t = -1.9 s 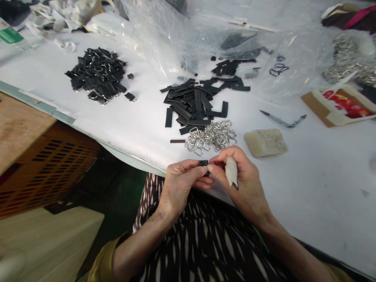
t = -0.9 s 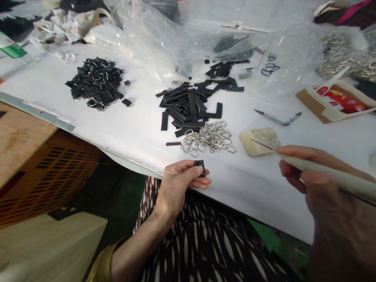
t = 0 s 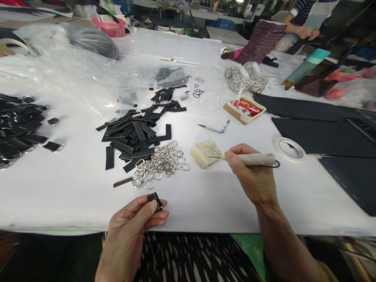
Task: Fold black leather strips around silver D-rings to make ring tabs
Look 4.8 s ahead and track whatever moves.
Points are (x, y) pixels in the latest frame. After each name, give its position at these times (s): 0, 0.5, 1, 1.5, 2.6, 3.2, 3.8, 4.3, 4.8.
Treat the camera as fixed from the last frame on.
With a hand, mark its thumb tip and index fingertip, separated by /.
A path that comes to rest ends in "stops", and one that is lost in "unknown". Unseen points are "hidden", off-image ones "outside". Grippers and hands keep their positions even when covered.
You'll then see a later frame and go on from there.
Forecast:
white-handled awl: (250, 159) (240, 157) (256, 166) (200, 182) (210, 177) (201, 188) (200, 191) (198, 185) (200, 178)
folded black leather tab with D-ring: (154, 202) (156, 201) (156, 203) (151, 206) (150, 208) (146, 211) (142, 215) (109, 217) hidden
left hand: (159, 201)/(155, 200) (161, 201)/(156, 199) (159, 201)/(161, 202) (154, 205)/(157, 204) (152, 204)/(156, 206) (150, 207)/(152, 209) (147, 211)/(149, 214) (113, 216)/(117, 214) (38, 162)/(22, 155)
right hand: (226, 152)/(229, 160) (219, 152)/(222, 159) (226, 159)/(229, 165) (181, 179)/(184, 190) (189, 178)/(190, 181) (181, 188)/(181, 189) (181, 188)/(181, 190) (177, 182)/(181, 184) (177, 175)/(181, 169)

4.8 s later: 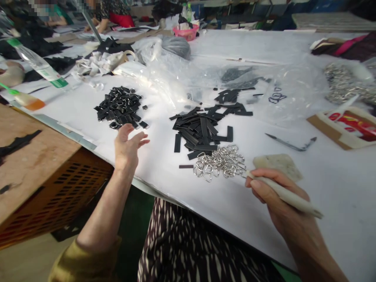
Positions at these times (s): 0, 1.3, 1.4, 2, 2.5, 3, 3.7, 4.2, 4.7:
white-handled awl: (282, 193) (200, 187) (205, 191) (248, 186) (262, 192) (263, 200) (251, 217) (236, 224) (248, 221)
black leather strip: hidden (170, 171) (174, 175) (208, 188) (225, 203) (219, 197) (211, 191) stops
silver D-ring: hidden hidden hidden (222, 177) (226, 182) (220, 183) (213, 186) (212, 189) (216, 199)
left hand: (146, 133)/(139, 126) (174, 168)/(170, 170) (178, 173)/(176, 174) (212, 191)/(216, 188) (230, 205)/(228, 194) (225, 198)/(215, 176) (216, 192)/(209, 181) (216, 195)/(216, 184) (218, 193)/(219, 197)
right hand: (250, 180)/(250, 174) (197, 182)/(192, 182) (202, 183)/(196, 185) (229, 177)/(229, 173) (234, 180)/(237, 175) (234, 186)/(237, 178) (232, 196)/(223, 190) (226, 208)/(215, 212) (223, 202)/(227, 197)

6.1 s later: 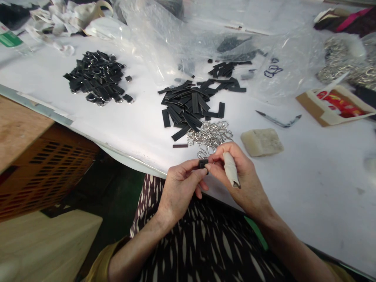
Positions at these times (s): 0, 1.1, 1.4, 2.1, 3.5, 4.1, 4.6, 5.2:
white-handled awl: (230, 168) (230, 170) (267, 177) (338, 184) (324, 157) (310, 168) (266, 163) (256, 165)
left hand: (207, 168)/(213, 165) (206, 166)/(204, 166) (206, 166)/(204, 168) (210, 166)/(207, 168) (216, 167)/(208, 166) (212, 167)/(206, 168) (206, 168)/(202, 168) (204, 167)/(199, 167)
right hand: (210, 164)/(215, 159) (210, 164)/(216, 162) (235, 165)/(238, 159) (294, 164)/(291, 157) (288, 142)/(288, 153) (274, 157)/(273, 163) (236, 156)/(237, 165) (228, 160)/(228, 167)

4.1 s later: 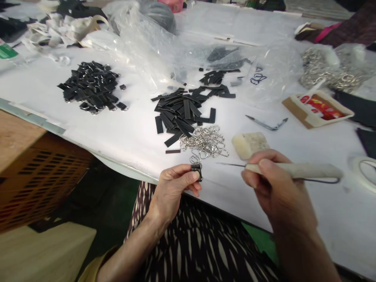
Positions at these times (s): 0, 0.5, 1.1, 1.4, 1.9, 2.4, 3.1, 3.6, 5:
white-handled awl: (288, 170) (249, 166) (241, 168) (256, 167) (258, 171) (257, 175) (249, 179) (248, 175) (212, 178)
black leather strip: (197, 172) (192, 171) (190, 172) (190, 173) (190, 173) (188, 174) (177, 174) (159, 163) hidden
left hand: (201, 172)/(196, 173) (196, 173)/(193, 173) (194, 172)/(190, 172) (194, 172)/(192, 176) (193, 172)/(189, 175) (193, 173)/(187, 175) (181, 173)/(177, 178) (164, 164)/(159, 163) (172, 144)/(175, 142)
right hand: (257, 160)/(256, 166) (223, 160)/(224, 169) (216, 165)/(216, 171) (226, 164)/(226, 168) (227, 166)/(227, 165) (226, 168)/(226, 168) (219, 172)/(219, 173) (218, 166)/(217, 165) (203, 165)/(202, 166)

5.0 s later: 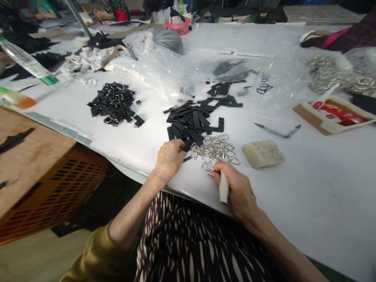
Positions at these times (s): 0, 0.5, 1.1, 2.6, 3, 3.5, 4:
white-handled awl: (224, 186) (253, 176) (240, 181) (229, 213) (230, 196) (231, 193) (233, 191)
black leather strip: (187, 146) (198, 168) (208, 179) (204, 181) (205, 181) stops
silver D-ring: (211, 174) (220, 166) (216, 170) (207, 189) hidden hidden hidden
left hand: (183, 153)/(187, 150) (202, 169)/(199, 168) (210, 183)/(210, 179) (208, 180)/(209, 181) (211, 187)/(214, 182) (209, 185)/(214, 182) (213, 185)/(219, 183)
right hand: (215, 173)/(213, 174) (227, 165)/(231, 164) (221, 167)/(222, 168) (216, 193)/(213, 201) (211, 184)/(216, 184) (213, 182)/(216, 181) (213, 183)/(220, 181)

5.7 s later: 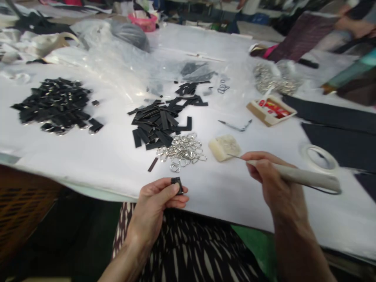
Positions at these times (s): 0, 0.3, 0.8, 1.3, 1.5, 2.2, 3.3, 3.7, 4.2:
white-handled awl: (291, 174) (295, 164) (271, 157) (267, 156) (294, 161) (225, 176) (234, 174) (226, 188) (205, 202)
black leather strip: (177, 186) (185, 182) (185, 182) (182, 183) (182, 183) (173, 186) stops
left hand: (183, 182)/(184, 185) (190, 180)/(188, 182) (191, 181)/(186, 183) (188, 181)/(187, 184) (186, 181)/(186, 185) (177, 185)/(180, 187) (177, 186)/(179, 189) stops
right hand: (254, 157)/(246, 159) (259, 148)/(260, 160) (245, 146)/(247, 157) (241, 146)/(244, 156) (250, 148)/(253, 154) (198, 171)/(201, 181) (206, 173)/(209, 177) (194, 179)/(195, 178) (180, 187)/(179, 186)

